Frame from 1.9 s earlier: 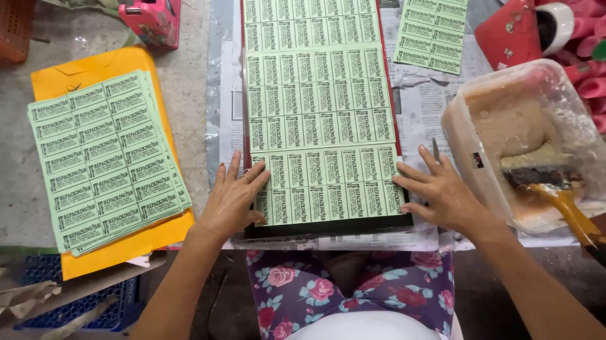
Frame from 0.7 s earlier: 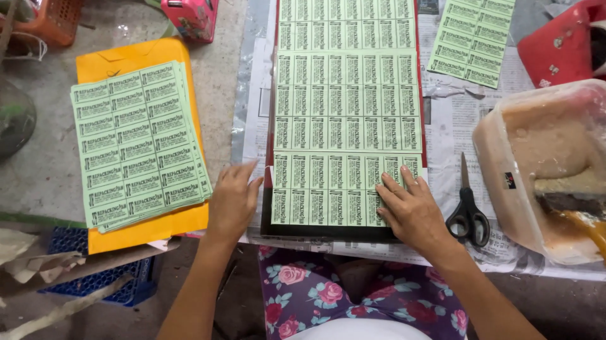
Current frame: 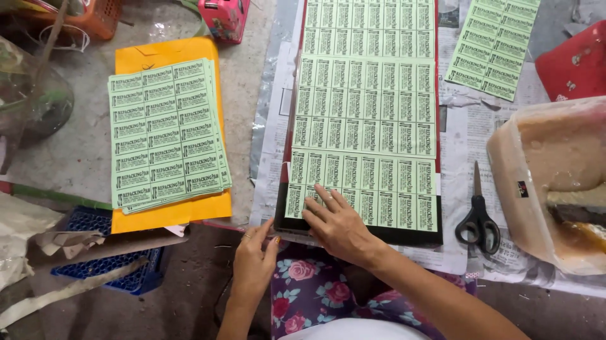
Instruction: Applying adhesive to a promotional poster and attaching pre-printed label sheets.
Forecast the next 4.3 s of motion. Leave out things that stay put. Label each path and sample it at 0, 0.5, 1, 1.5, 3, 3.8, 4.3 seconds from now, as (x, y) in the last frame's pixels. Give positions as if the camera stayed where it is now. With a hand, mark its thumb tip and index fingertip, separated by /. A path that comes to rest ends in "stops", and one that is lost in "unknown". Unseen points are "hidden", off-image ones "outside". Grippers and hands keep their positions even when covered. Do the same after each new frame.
left hand: (276, 239)/(272, 217) (272, 234)/(273, 219) (279, 235)/(280, 220) (280, 236)/(280, 220) (281, 197)/(294, 190) (274, 201)/(270, 181) (306, 117)/(295, 111)
right hand: (308, 228)/(302, 210) (309, 229)/(300, 213) (322, 229)/(301, 218) (318, 234)/(305, 222) (300, 219)/(296, 195) (321, 184)/(319, 160) (363, 276)/(349, 259)

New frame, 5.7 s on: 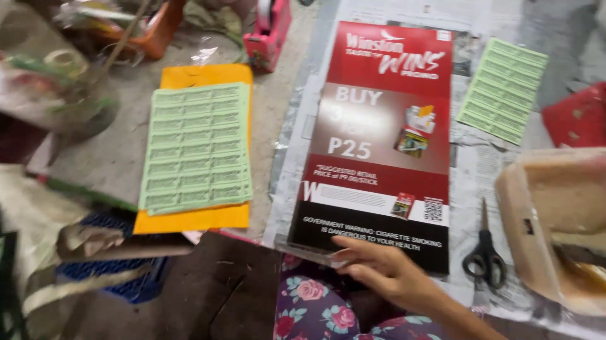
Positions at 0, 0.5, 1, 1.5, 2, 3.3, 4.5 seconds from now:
wide yellow-handled paintbrush: (580, 257) outside outside outside outside outside (377, 58)
right hand: (351, 270)/(334, 239) outside outside outside outside outside (392, 73)/(392, 74)

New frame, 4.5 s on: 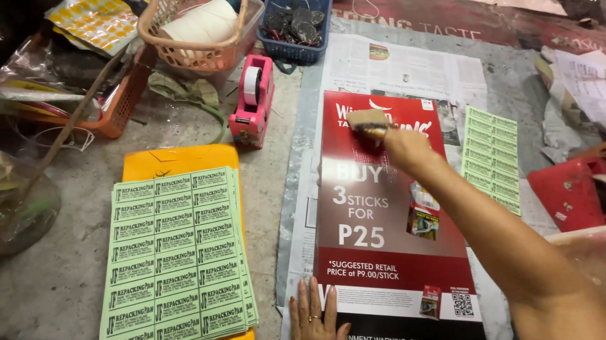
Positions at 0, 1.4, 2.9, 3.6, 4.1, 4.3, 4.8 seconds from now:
wide yellow-handled paintbrush: (373, 127) (384, 152) (410, 129) (377, 147) (357, 202) (348, 166) (409, 210)
left hand: (354, 324)/(332, 286) (353, 316)/(332, 284) (344, 324)/(334, 295) outside/(338, 325) outside/(338, 329) outside/(338, 329) outside/(333, 327)
right hand: (394, 146)/(392, 145) (419, 169)/(380, 154) (421, 150)/(421, 154) (395, 173)/(395, 160) (385, 226)/(380, 202) (362, 186)/(370, 172) (434, 228)/(430, 226)

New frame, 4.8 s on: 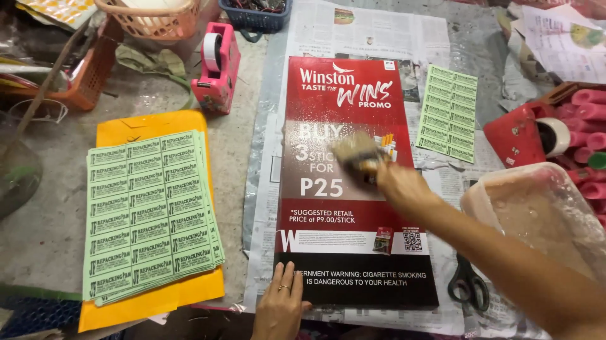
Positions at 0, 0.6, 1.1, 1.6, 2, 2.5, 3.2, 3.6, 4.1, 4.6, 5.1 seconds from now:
wide yellow-handled paintbrush: (364, 161) (405, 213) (406, 167) (413, 255) (355, 191) (330, 248) (430, 263) (321, 225) (395, 203) (456, 243) (451, 272)
left hand: (310, 309)/(300, 271) (306, 307)/(298, 271) (306, 303)/(296, 270) (298, 305)/(291, 290) (281, 306)/(285, 292) (283, 303)/(280, 295) (282, 306)/(285, 297) stops
right hand: (385, 175)/(384, 175) (441, 238)/(427, 224) (424, 170)/(411, 184) (463, 289)/(445, 266) (383, 211)/(371, 197) (361, 265)/(365, 259) (469, 281)/(464, 273) (353, 239)/(350, 234) (422, 226)/(420, 224) (522, 237)/(487, 233) (495, 260)/(486, 269)

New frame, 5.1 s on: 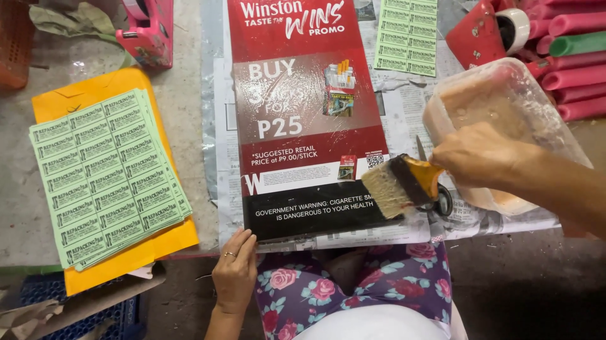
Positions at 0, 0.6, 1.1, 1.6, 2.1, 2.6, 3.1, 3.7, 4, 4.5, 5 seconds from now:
wide yellow-handled paintbrush: (411, 181) (469, 178) (518, 176) hidden hidden hidden hidden hidden hidden hidden hidden
green printed label sheet: (104, 176) (104, 176) (104, 176) (104, 176) (105, 178) (92, 177) (96, 171) (238, 57) (298, 21) (299, 16) (295, 21)
left hand: (254, 244)/(254, 235) (253, 246)/(253, 241) (182, 233)/(163, 213) (170, 232)/(167, 212) (157, 221)/(156, 220) (136, 214)/(135, 215) (118, 276)/(112, 263) (168, 110)/(165, 97) (244, 57)/(225, 42) (249, 39)/(231, 24) (248, 33)/(231, 14)

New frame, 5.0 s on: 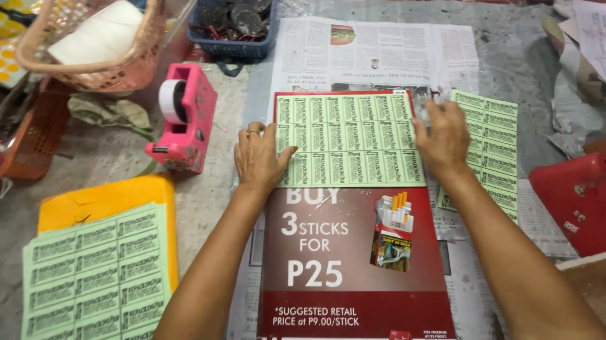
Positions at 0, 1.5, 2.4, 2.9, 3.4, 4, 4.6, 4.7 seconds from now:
green printed label sheet: (93, 281) (93, 281) (93, 281) (93, 281) (93, 281) (121, 294) stops
left hand: (293, 150)/(277, 130) (305, 163)/(300, 134) (248, 209)/(247, 195) outside outside outside outside outside
right hand: (409, 122)/(422, 104) (330, 140)/(347, 117) (431, 174)/(422, 158) outside/(334, 320) outside outside outside outside

